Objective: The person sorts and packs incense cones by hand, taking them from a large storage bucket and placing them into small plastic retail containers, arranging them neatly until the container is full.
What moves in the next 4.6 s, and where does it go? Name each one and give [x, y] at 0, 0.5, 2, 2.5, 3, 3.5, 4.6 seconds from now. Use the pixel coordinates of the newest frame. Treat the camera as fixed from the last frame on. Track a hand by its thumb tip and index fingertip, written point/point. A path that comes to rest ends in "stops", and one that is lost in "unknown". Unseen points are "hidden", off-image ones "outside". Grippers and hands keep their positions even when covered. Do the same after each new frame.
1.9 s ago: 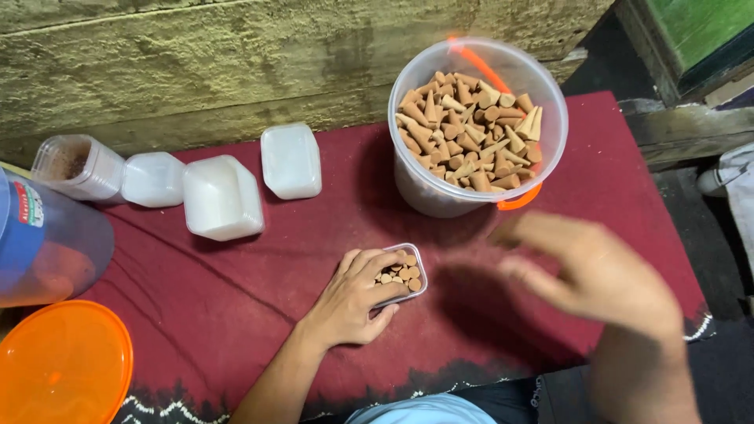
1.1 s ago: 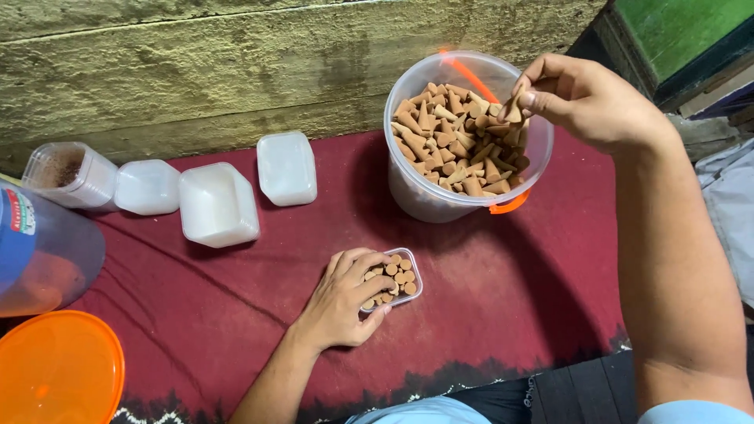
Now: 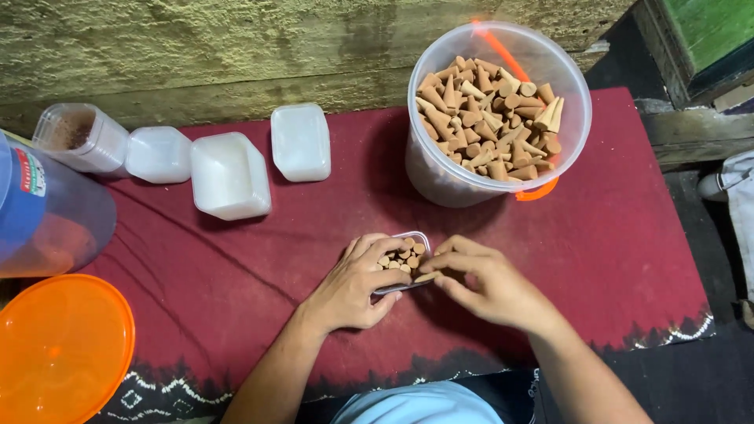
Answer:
small clear plastic container of incense cones: [397, 263] [395, 263] [396, 267] [359, 205] [363, 213] [372, 202] [368, 217]
left hand: [398, 296]/[408, 283] [399, 295]/[396, 284] [377, 322]/[382, 239] [316, 185]/[336, 161] [331, 191]/[346, 173] [357, 225]/[337, 159] [373, 209]/[361, 188]
right hand: [439, 283]/[425, 278] [417, 288]/[420, 284] [409, 300]/[404, 236] [371, 208]/[374, 184] [371, 215]/[375, 186] [384, 210]/[396, 162] [379, 209]/[384, 181]

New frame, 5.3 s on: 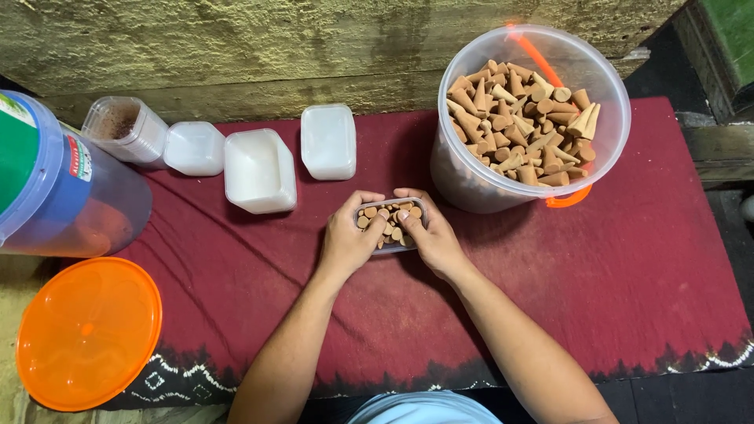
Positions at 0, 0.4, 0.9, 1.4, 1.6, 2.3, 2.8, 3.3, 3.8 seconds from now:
small clear plastic container of incense cones: [390, 225] [388, 228] [392, 231] [395, 235] [395, 240] [400, 246] [407, 242] stops
pale slender incense cone: [582, 120] [582, 120] [582, 120] [582, 120] [582, 120] [582, 120] [582, 120] [576, 107] [570, 93]
left hand: [385, 219]/[384, 201] [386, 220]/[383, 201] [386, 223]/[388, 206] [389, 226]/[393, 211] [389, 228]/[393, 219] [396, 237]/[395, 222] [377, 208]/[381, 203] [446, 142]/[455, 147] [481, 100]/[488, 105]
right hand: [400, 214]/[395, 193] [400, 215]/[395, 194] [399, 226]/[395, 202] [399, 231]/[398, 210] [403, 226]/[400, 220] [409, 236]/[411, 206] [634, 132]/[641, 116] [594, 116]/[596, 91] [578, 102]/[600, 82]

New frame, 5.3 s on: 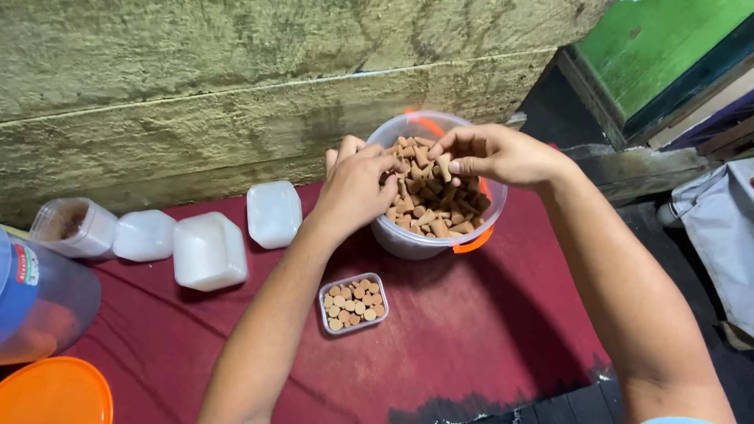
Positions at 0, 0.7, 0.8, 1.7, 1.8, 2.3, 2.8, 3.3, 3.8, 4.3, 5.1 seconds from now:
pale slender incense cone: [444, 166] [418, 167] [413, 164] [375, 180] stops
left hand: [391, 181]/[397, 177] [401, 162]/[403, 164] [398, 160]/[399, 163] [348, 339]/[347, 293] [349, 338]/[347, 295] [353, 339]/[345, 297] [352, 336]/[343, 297] [351, 338]/[341, 297] [339, 302]/[345, 267] [341, 303]/[341, 274] [347, 338]/[339, 317]
right hand: [453, 167]/[438, 158] [435, 164]/[444, 162] [442, 162]/[437, 146] [365, 285]/[364, 272] [357, 287]/[358, 278] [355, 290]/[359, 288] [355, 282]/[357, 293] [373, 291]/[359, 293] [366, 306]/[362, 268] [368, 313]/[358, 280] [367, 330]/[356, 313]

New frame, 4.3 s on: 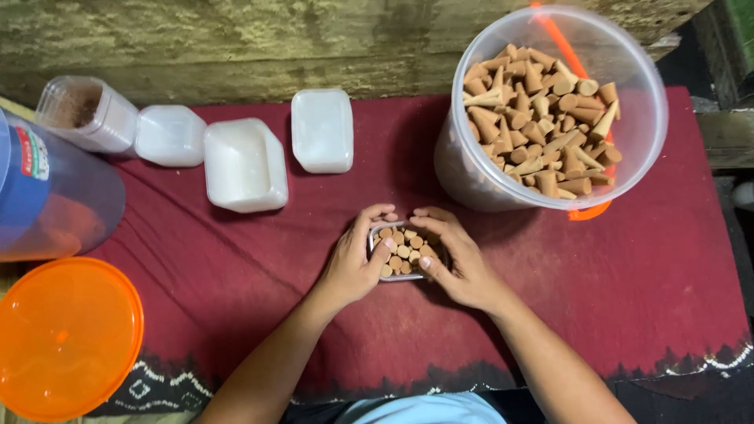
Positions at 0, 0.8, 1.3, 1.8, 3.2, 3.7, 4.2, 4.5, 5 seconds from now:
small clear plastic container of incense cones: [404, 251] [404, 251] [391, 233] [383, 206] [395, 202] [390, 196] [388, 194] stops
left hand: [388, 241]/[393, 209] [390, 280]/[386, 257] [383, 272]/[371, 203] [366, 199]/[376, 166] [381, 194]/[387, 168] [370, 185]/[383, 170] [360, 175]/[377, 162] [365, 185]/[372, 153] [372, 198]/[371, 155]
right hand: [420, 258]/[413, 219] [415, 276]/[406, 256] [406, 265]/[415, 198] [413, 192]/[407, 147] [396, 182]/[397, 173] [394, 196]/[398, 164] [396, 192]/[400, 162] [403, 183]/[407, 150] [405, 189]/[415, 147]

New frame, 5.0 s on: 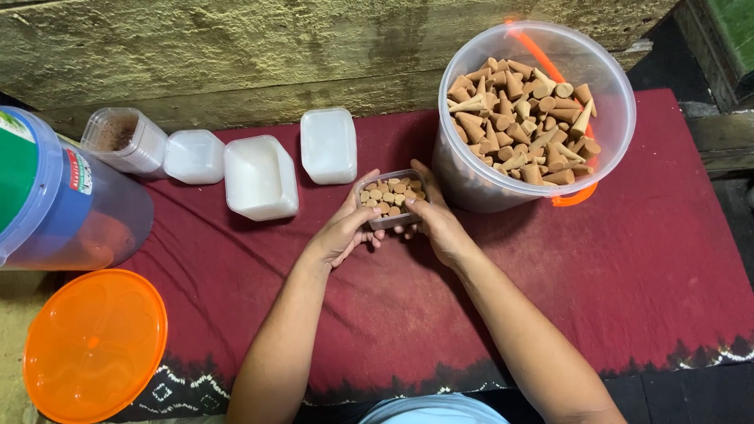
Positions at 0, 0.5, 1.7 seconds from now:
small clear plastic container of incense cones: [391, 200] [392, 199] [391, 234]
left hand: [379, 209]/[378, 171] [381, 213]/[377, 170] [387, 274]/[371, 191]
right hand: [409, 199]/[417, 162] [410, 203]/[414, 160] [398, 273]/[398, 187]

